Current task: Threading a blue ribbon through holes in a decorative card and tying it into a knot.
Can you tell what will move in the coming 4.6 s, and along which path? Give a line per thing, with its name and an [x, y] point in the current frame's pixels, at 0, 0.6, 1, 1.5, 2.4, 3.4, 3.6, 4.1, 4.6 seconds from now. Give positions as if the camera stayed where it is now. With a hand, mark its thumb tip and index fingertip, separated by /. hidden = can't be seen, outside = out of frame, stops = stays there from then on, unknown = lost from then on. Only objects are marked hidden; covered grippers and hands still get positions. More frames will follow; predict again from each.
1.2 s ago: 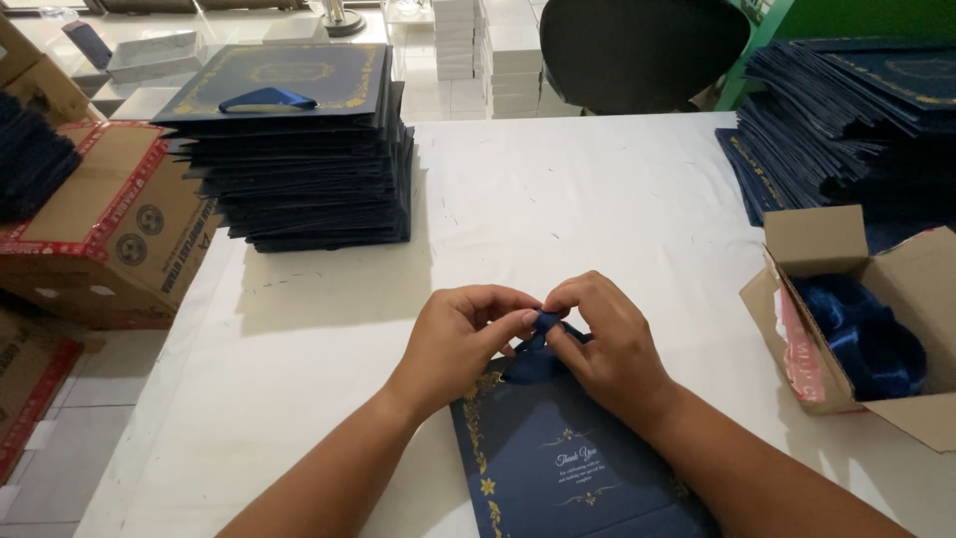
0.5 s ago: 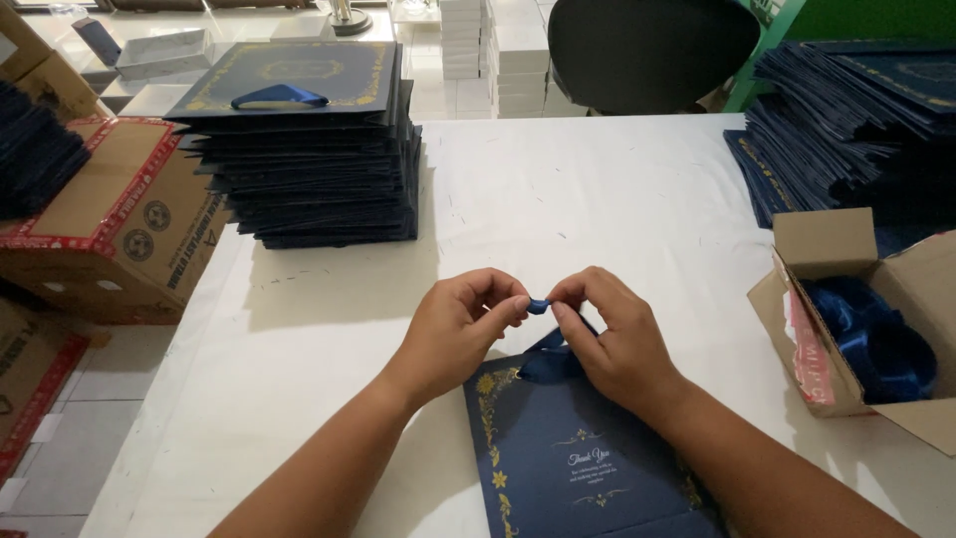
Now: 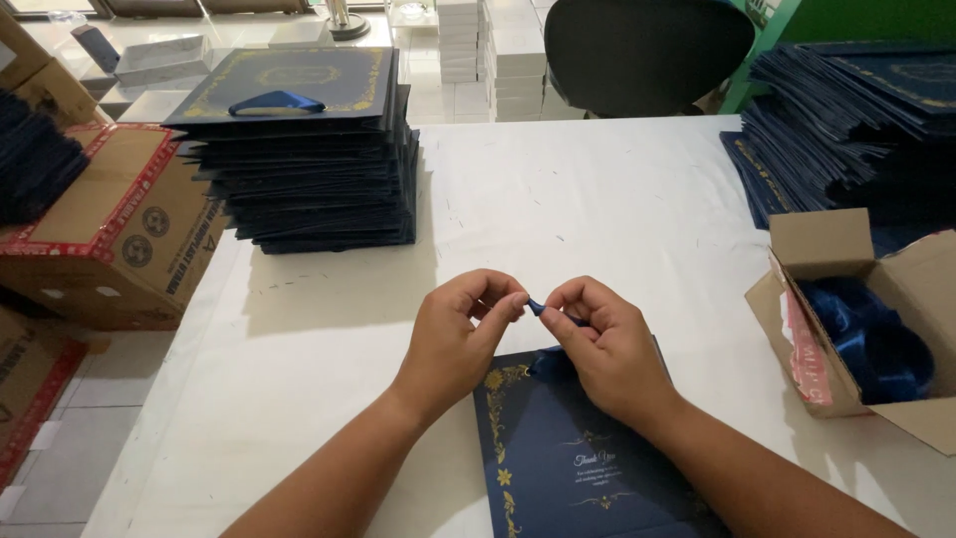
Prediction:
navy thank-you gift bag with gold trim: [595, 460] [595, 460] [595, 460] [595, 460] outside outside outside [596, 382] [559, 353]
blue satin ribbon handle: [550, 338] [552, 341] [554, 348] [561, 348] outside outside [639, 534] [577, 288] [577, 280]
left hand: [523, 294]/[528, 298] [559, 329]/[568, 325] [557, 331]/[567, 331] [566, 327]/[573, 324] outside outside outside [512, 362]/[475, 286] [425, 344]/[542, 319]
right hand: [549, 314]/[546, 315] [555, 308]/[556, 307] [564, 297]/[552, 306] [573, 295]/[561, 304] unknown

